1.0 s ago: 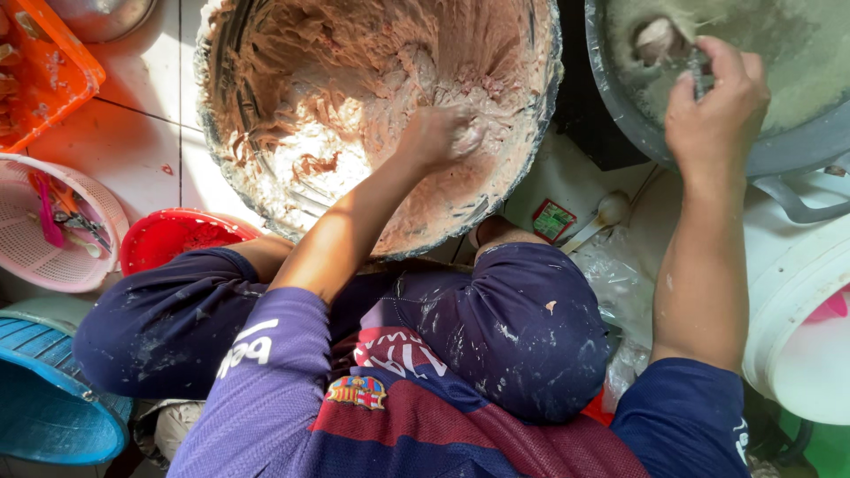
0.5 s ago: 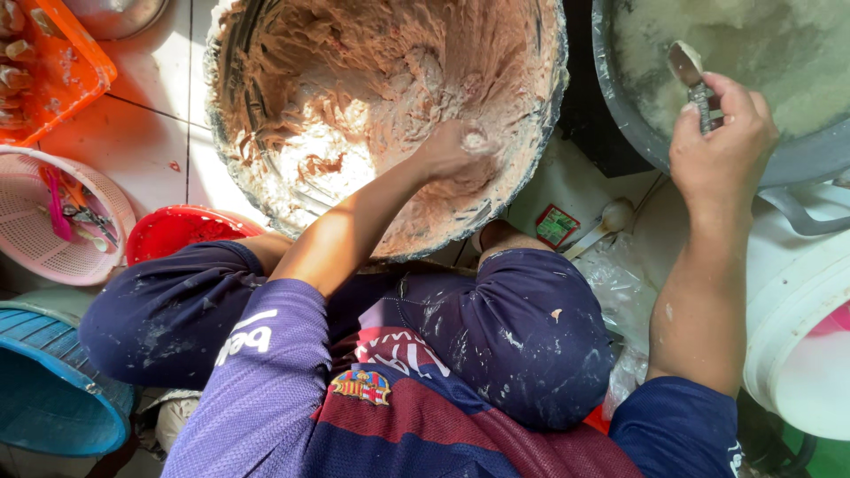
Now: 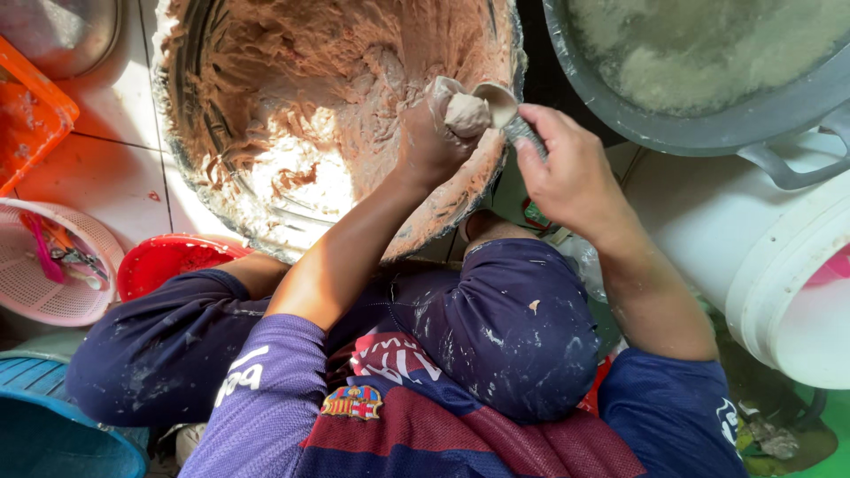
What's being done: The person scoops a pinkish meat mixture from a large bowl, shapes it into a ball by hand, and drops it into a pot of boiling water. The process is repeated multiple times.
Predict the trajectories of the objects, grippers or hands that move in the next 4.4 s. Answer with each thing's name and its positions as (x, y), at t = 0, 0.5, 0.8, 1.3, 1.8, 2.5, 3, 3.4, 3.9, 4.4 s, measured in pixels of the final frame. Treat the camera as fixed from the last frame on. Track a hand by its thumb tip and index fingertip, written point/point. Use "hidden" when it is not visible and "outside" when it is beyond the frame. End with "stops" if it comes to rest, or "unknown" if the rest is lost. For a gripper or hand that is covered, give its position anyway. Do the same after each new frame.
metal spoon with dark handle: (509, 118) (519, 118) (657, 33) (661, 26) (647, 9) (498, 83) (489, 115) (586, 49) outside (526, 21)
pinkish meatball: (466, 114) (496, 94) (615, 23) hidden hidden hidden hidden hidden hidden hidden
pinkish meatball: hidden hidden hidden hidden hidden (458, 83) (463, 93) (570, 10) hidden hidden
left hand: (487, 118)/(466, 100) (466, 135)/(439, 123) (468, 126)/(444, 117) (470, 110)/(452, 108) (456, 66)/(458, 101) (481, 89)/(456, 64) (474, 110)/(435, 65) (439, 112)/(411, 113) (402, 103)/(368, 62) (118, 120)/(66, 107)
right hand: (526, 140)/(525, 110) (534, 127)/(528, 104) (663, 65)/(672, 32) (658, 59)/(678, 21) (641, 47)/(653, 12) (517, 109)/(507, 66) (491, 118)/(477, 114) (588, 59)/(570, 42) (686, 50)/outside (535, 56)/(532, 3)

